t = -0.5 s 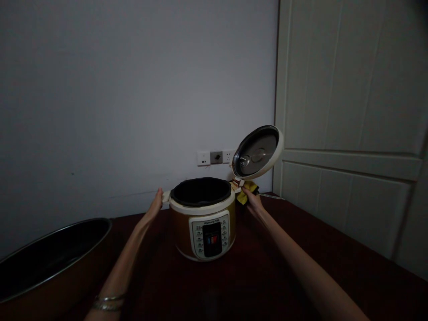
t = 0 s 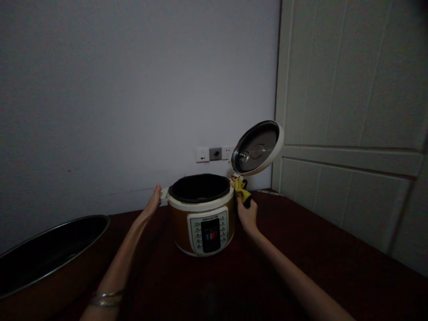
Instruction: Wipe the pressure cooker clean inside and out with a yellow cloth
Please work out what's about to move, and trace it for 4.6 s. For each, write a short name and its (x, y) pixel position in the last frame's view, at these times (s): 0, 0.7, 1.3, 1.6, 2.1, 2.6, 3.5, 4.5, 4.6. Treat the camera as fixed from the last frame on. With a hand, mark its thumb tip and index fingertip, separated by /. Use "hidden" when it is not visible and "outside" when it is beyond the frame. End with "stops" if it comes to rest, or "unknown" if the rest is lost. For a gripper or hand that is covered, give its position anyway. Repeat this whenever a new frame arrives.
yellow cloth with dark backing: (242, 192) (217, 216) (213, 207) (193, 210) (152, 188) (163, 193) (192, 214) (232, 200) (233, 199)
left hand: (160, 183)/(169, 188) (159, 184)/(163, 185) (204, 217)/(204, 201) (185, 209)/(186, 211) (149, 190)/(152, 188) (164, 203)/(167, 196) (191, 237)/(193, 215) (242, 218)/(239, 203) (244, 216)/(241, 202)
right hand: (237, 196)/(236, 193) (221, 232)/(213, 213) (206, 202)/(205, 195) (206, 206)/(209, 194) (244, 194)/(242, 192) (241, 194)/(246, 194) (242, 196)/(248, 193) (257, 211)/(250, 201) (256, 212)/(248, 198)

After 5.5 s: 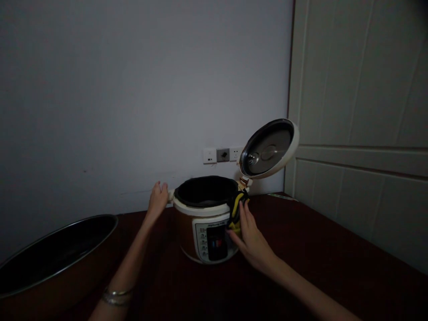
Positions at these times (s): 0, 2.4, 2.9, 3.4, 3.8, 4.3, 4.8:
yellow cloth with dark backing: (237, 210) hidden (242, 217) (207, 216) (208, 248) (198, 226) (217, 247)
left hand: (165, 183)/(166, 182) (169, 188)/(172, 196) stops

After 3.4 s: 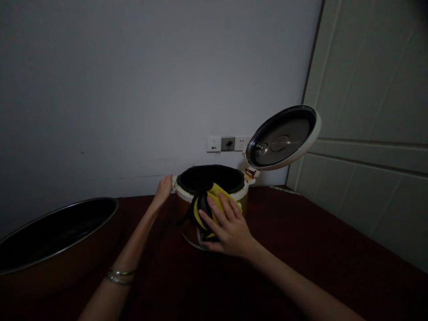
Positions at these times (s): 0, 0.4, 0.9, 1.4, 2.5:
yellow cloth with dark backing: (212, 205) (211, 237) (202, 215) (220, 236) (231, 214)
right hand: (205, 244)/(201, 212) (216, 261)/(201, 250) (198, 250)/(187, 225) (226, 250)/(215, 249) (236, 231)/(230, 221)

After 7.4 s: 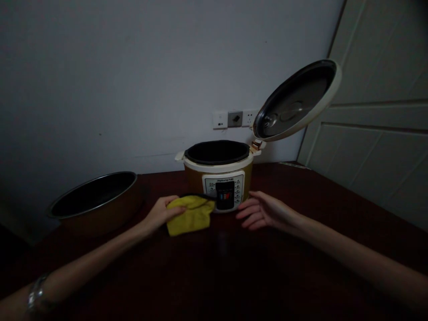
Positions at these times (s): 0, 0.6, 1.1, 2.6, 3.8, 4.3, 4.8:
yellow cloth with dark backing: (190, 215) (184, 183) (184, 186) (218, 221) (266, 178) (253, 193) (244, 210)
left hand: (187, 208)/(185, 207) (187, 177)/(189, 174) (188, 185)/(193, 183) (224, 214)/(225, 216) (209, 206)/(206, 205) (207, 196)/(204, 205) (207, 197)/(205, 205)
right hand: (248, 194)/(239, 208) (244, 203)/(242, 183) (245, 205)/(243, 185) (246, 205)/(243, 184) (267, 176)/(264, 173) (251, 188)/(249, 187) (243, 209)/(241, 202)

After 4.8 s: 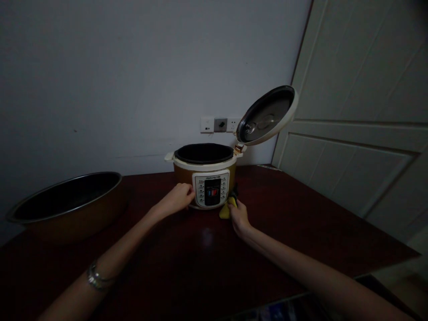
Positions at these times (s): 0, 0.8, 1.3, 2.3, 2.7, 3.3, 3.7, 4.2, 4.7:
yellow cloth with dark backing: (229, 206) (210, 226) (214, 231) (219, 215) (210, 217) (211, 214) (209, 213) stops
left hand: (196, 194)/(194, 201) (192, 194)/(189, 203) (210, 252)/(211, 210) (199, 215)/(194, 221) (204, 218)/(201, 220) (200, 215)/(190, 222) (197, 212)/(188, 220) stops
right hand: (227, 204)/(225, 199) (211, 224)/(209, 217) (218, 226)/(209, 212) (225, 210)/(230, 212) (220, 212)/(220, 212) (225, 210)/(225, 210) stops

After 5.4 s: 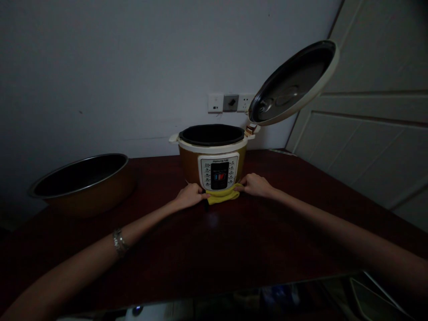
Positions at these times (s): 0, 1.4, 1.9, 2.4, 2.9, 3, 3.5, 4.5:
yellow cloth with dark backing: (223, 195) (217, 196) (219, 197) (217, 204) (244, 186) (258, 169) (225, 153) (246, 162)
left hand: (210, 195)/(199, 202) (204, 194)/(194, 201) (206, 194)/(195, 201) (199, 205)/(188, 211) (212, 190)/(207, 196) (195, 166)/(196, 175) (166, 135)/(168, 134) (168, 135)/(173, 134)
right hand: (235, 189)/(236, 189) (229, 191)/(232, 193) (231, 190)/(235, 193) (235, 203)/(237, 202) (250, 181)/(251, 176) (263, 168)/(267, 163) (216, 168)/(208, 154) (244, 154)/(240, 156)

